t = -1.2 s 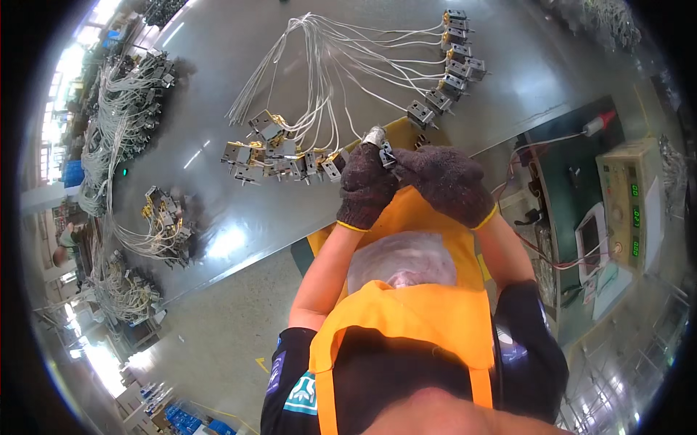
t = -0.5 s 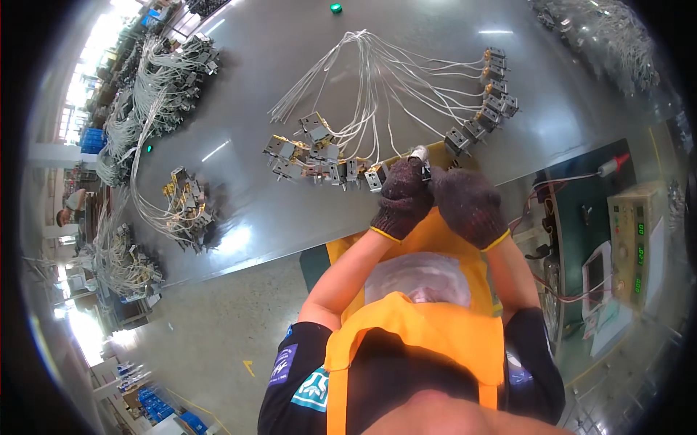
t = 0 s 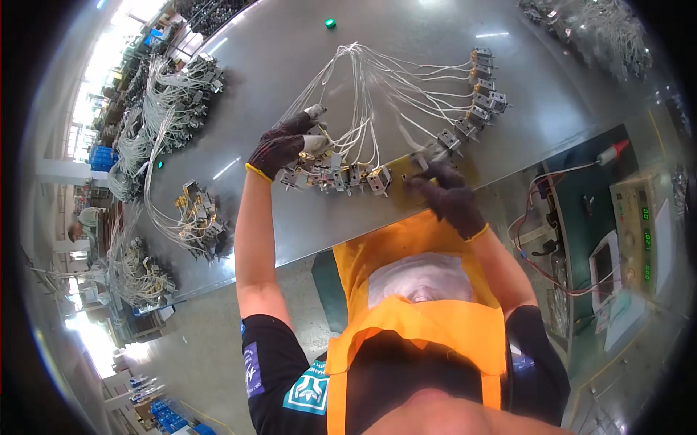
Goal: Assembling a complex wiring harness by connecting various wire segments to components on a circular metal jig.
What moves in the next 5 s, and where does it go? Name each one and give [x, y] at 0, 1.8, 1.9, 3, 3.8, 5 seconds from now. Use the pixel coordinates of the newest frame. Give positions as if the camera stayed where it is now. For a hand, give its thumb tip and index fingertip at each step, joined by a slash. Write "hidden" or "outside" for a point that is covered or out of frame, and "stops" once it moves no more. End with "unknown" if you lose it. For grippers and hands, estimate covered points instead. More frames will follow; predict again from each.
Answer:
small yellow-handled tool: [412, 181] hidden hidden [413, 184] hidden [431, 173]
left hand: [318, 143]/[315, 111] [426, 185]/[414, 159] [428, 187]/[417, 158] [335, 143]/[332, 125] [440, 165]/[416, 135] [428, 181]/[407, 153]
right hand: [410, 192]/[403, 168] [434, 191]/[428, 174] [436, 192]/[431, 175] [402, 187]/[404, 157] [430, 161]/[421, 144] [439, 186]/[433, 167]

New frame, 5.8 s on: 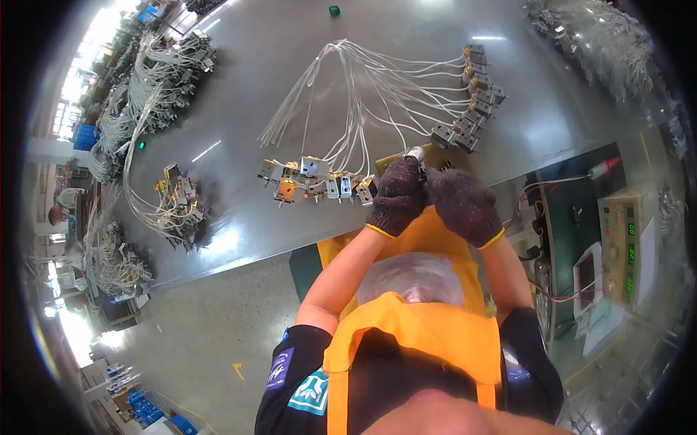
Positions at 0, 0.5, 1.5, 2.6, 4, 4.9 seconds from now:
small yellow-handled tool: hidden hidden [442, 158] hidden [433, 167] [434, 184]
left hand: [431, 178]/[422, 156] [387, 207]/[379, 171] [404, 180]/[392, 150] [430, 182]/[421, 155] [423, 183]/[407, 152] [405, 187]/[400, 152]
right hand: [435, 190]/[430, 178] [403, 223]/[397, 207] [435, 169]/[430, 154] [436, 189]/[430, 174] [437, 178]/[433, 157] [426, 199]/[421, 179]

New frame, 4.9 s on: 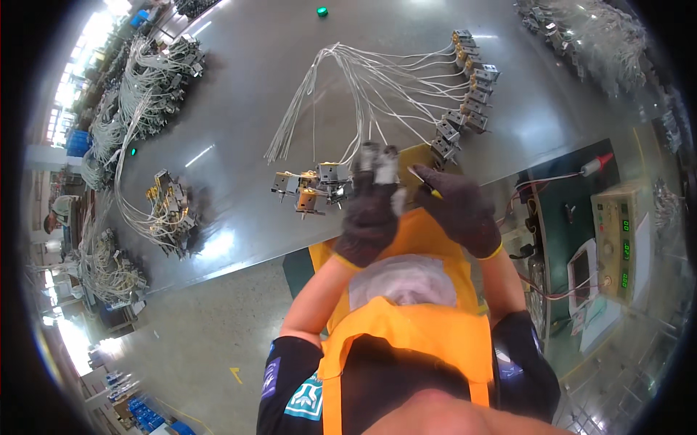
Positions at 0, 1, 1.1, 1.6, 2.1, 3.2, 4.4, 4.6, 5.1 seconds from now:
bundle of white wires with metal components: [387, 114] [388, 109] [387, 108] [397, 112] [389, 109] [389, 104] [395, 108] [394, 105] [389, 100]
small yellow-handled tool: [427, 185] [444, 156] [434, 153] hidden hidden hidden hidden hidden [427, 185]
left hand: [397, 189]/[391, 154] [393, 181]/[384, 156] [403, 182]/[389, 155] [416, 184]/[404, 151] [422, 181]/[410, 155] [402, 176]/[367, 144] [417, 187]/[405, 156] [423, 188]/[410, 159] [388, 208]/[386, 155]
right hand: [419, 201]/[413, 180] [434, 157]/[432, 153] [436, 168]/[430, 154] [426, 192]/[420, 175] [428, 194]/[425, 185] [394, 186]/[391, 160] [427, 194]/[420, 178] [427, 198]/[423, 189] [417, 201]/[414, 179]

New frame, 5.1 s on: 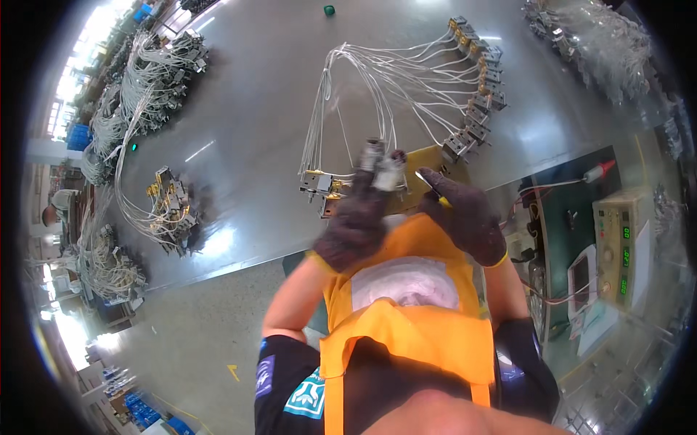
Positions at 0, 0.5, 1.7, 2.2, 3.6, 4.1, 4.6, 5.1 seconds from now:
bundle of white wires with metal components: [397, 103] [406, 108] [417, 95] [404, 85] [401, 85] [401, 88] [410, 84] [411, 84]
small yellow-handled tool: [433, 190] [426, 187] [443, 159] [427, 149] hidden [403, 201] [424, 183] [442, 161]
left hand: [393, 212]/[393, 159] [318, 199]/[330, 150] [402, 195]/[395, 163] [410, 180]/[391, 154] [431, 188]/[420, 164] [348, 176]/[326, 150] [413, 179]/[403, 145] [412, 184]/[401, 155]
right hand: [423, 206]/[420, 183] [406, 195]/[409, 165] [436, 172]/[431, 150] [433, 158]/[424, 147] [435, 199]/[429, 184] [393, 217]/[387, 186] [420, 185]/[422, 158] [440, 174]/[438, 155]

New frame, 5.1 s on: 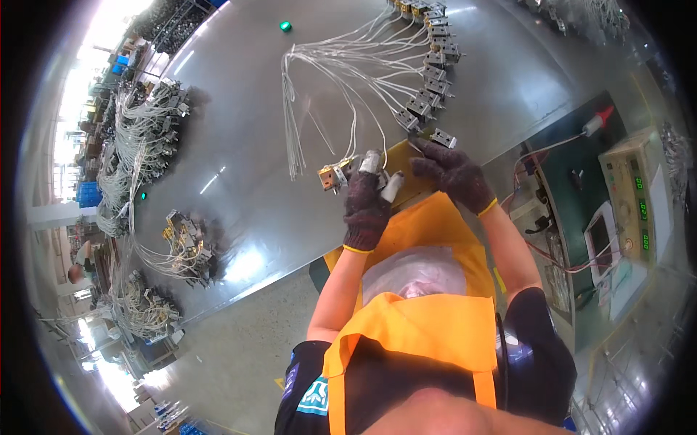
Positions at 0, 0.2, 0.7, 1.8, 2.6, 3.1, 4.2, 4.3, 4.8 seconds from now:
small yellow-handled tool: [418, 150] hidden hidden [399, 175] [418, 169] hidden [394, 204] [394, 191] [409, 194]
left hand: [395, 180]/[376, 154] [405, 183]/[383, 155] [412, 177]/[402, 161] [383, 173]/[365, 142] [398, 177]/[374, 157] [411, 183]/[385, 153] [353, 203]/[336, 172] [361, 203]/[341, 172] [388, 184]/[369, 154]
right hand: [418, 164]/[414, 144] [411, 192]/[404, 173] [416, 190]/[415, 182] [395, 178]/[387, 152] [425, 186]/[420, 166] [417, 192]/[409, 171] [385, 212]/[375, 184] [385, 200]/[380, 170] [400, 196]/[394, 183]

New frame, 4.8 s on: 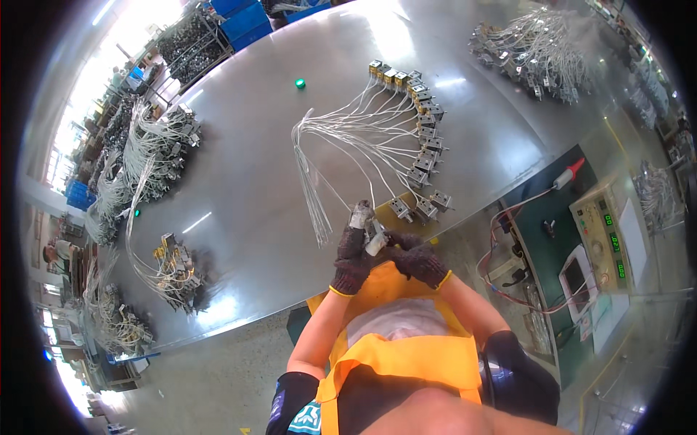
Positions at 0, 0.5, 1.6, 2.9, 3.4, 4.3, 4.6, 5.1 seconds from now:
bundle of white wires with metal components: [370, 141] [364, 142] [358, 144] [358, 140] [346, 145] [345, 132] [334, 134] [312, 155]
small yellow-handled tool: [396, 246] [414, 202] hidden [546, 200] stops
small black knob with metal tip: [549, 227] [549, 227] [549, 227] [549, 227] [569, 218] [457, 190] [430, 170] [384, 140]
left hand: [377, 239]/[362, 210] [380, 227]/[362, 206] [399, 234]/[386, 214] [335, 139]/[317, 130] [325, 131]/[324, 123] [397, 149]/[382, 117] [412, 187]/[399, 147] [409, 227]/[394, 204]
right hand: [388, 248]/[383, 237] [411, 216]/[406, 202] [400, 240]/[397, 234] [544, 231]/[551, 218] [569, 232]/[568, 222] [453, 174]/[452, 158] [415, 201]/[404, 175] [365, 120]/[385, 118]

